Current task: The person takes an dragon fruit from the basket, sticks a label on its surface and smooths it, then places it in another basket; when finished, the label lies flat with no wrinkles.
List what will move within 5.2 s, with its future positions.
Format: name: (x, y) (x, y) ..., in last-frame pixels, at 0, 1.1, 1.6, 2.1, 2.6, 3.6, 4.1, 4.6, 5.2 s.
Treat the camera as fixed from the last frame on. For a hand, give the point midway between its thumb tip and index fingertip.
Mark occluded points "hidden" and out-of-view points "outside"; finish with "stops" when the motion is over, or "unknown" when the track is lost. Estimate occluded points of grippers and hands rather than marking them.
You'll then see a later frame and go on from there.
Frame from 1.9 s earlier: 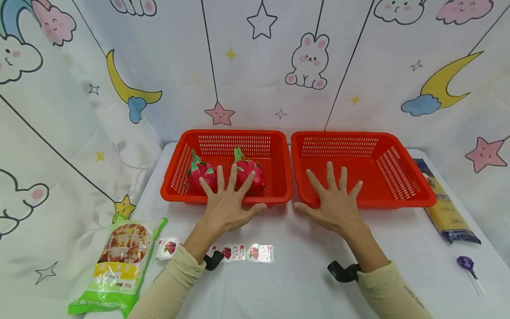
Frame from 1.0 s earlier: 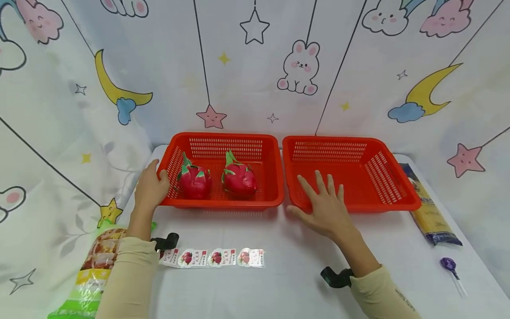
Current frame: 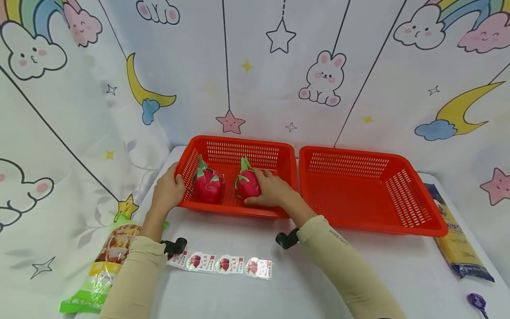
dragon fruit: (249, 183) (297, 244) (312, 273) (309, 270) (309, 268) (308, 268) (307, 264) (311, 270) (311, 270)
roll of fruit labels on backing strip: (214, 263) (214, 263) (214, 263) (214, 263) (214, 263) (197, 251) (194, 244) (210, 237) (210, 238)
dragon fruit sticker label: (258, 268) (258, 268) (258, 268) (258, 268) (258, 268) (254, 256) (260, 233) (276, 240) (271, 242)
left hand: (179, 169) (179, 169) (179, 169) (178, 164) (225, 218) (241, 261) (248, 242) (263, 242) (268, 244)
right hand: (251, 186) (296, 251) (312, 278) (309, 275) (308, 275) (309, 274) (306, 262) (285, 234) (276, 243)

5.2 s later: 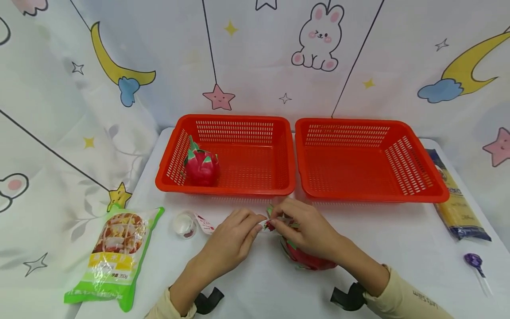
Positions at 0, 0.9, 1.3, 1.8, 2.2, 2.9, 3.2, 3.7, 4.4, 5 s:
dragon fruit: (309, 252) (309, 252) (309, 252) (309, 252) (309, 252) (309, 252) (318, 249) stops
roll of fruit labels on backing strip: (205, 225) (199, 229) (204, 227) (228, 229) stops
dragon fruit sticker label: (269, 225) (285, 232) (299, 231) (310, 239) (319, 242) (318, 243) (321, 242) (319, 241) (321, 244) (321, 245)
left hand: (266, 227) (250, 238) (262, 246) (304, 227) (311, 231) (313, 231) (313, 232) (321, 242) (324, 252) (320, 250)
right hand: (274, 225) (286, 224) (299, 222) (307, 229) (318, 233) (322, 237) (326, 246) (326, 245) (342, 226) (431, 165)

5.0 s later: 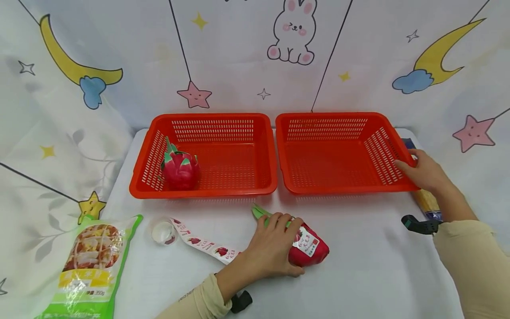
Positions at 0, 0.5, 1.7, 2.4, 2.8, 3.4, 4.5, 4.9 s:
dragon fruit: (304, 245) (304, 251) (365, 162) (357, 168) (351, 167) stops
dragon fruit: (181, 170) (181, 170) (181, 170) (181, 170) (181, 170) (181, 170) (181, 170) (171, 164)
dragon fruit sticker label: (306, 241) (304, 246) (377, 158) (368, 163) (360, 161) stops
left hand: (304, 247) (307, 253) (372, 166) (370, 163) (302, 144) (135, 160) stops
right hand: (407, 156) (402, 159) (406, 154) (404, 157) (405, 158) (404, 159) (188, 155) (170, 164)

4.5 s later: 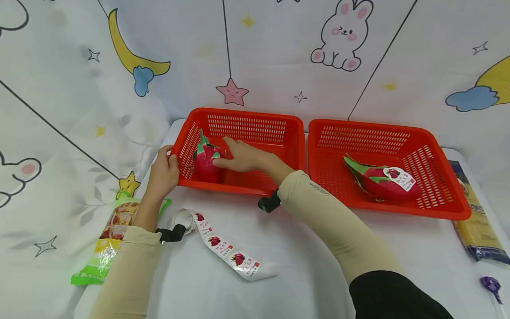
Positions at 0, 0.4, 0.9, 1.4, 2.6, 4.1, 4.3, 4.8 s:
dragon fruit: (208, 162) (204, 157) (216, 153) (264, 154) (308, 257) (308, 254) (309, 254) (313, 259)
roll of fruit labels on backing strip: (219, 245) (219, 245) (219, 245) (219, 245) (219, 245) (233, 243) (233, 236) (250, 228)
dragon fruit sticker label: (245, 263) (245, 263) (245, 263) (245, 263) (245, 263) (248, 250) (247, 242) (267, 234)
left hand: (172, 150) (174, 149) (173, 150) (172, 150) (172, 149) (232, 238) (235, 228) (256, 221)
right hand: (221, 151) (203, 158) (215, 152) (261, 154) (308, 260) (307, 256) (308, 252) (284, 220)

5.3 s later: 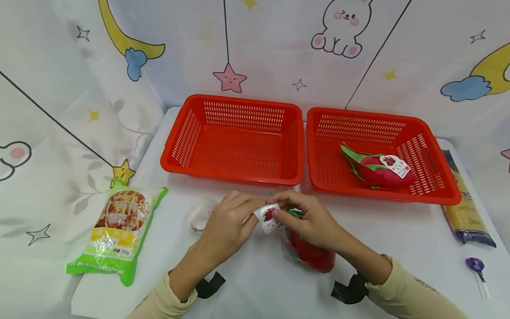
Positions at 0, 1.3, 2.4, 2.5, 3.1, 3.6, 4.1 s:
roll of fruit labels on backing strip: (255, 214) (242, 220) (196, 239) stops
dragon fruit sticker label: (269, 218) (288, 217) (322, 234) (322, 234) (319, 237) stops
left hand: (264, 209) (239, 220) (311, 228) (312, 228) (306, 233) stops
right hand: (272, 211) (296, 211) (320, 222) (320, 222) (324, 230) (323, 234) (326, 240)

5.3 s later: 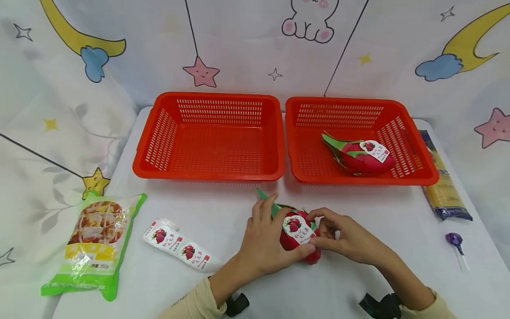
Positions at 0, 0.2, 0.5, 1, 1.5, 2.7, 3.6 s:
left hand: (303, 228) (296, 218) (291, 216) (308, 232) (306, 241) (307, 244) unknown
right hand: (312, 234) (311, 234) (311, 235) (312, 235) (320, 225) (415, 147) unknown

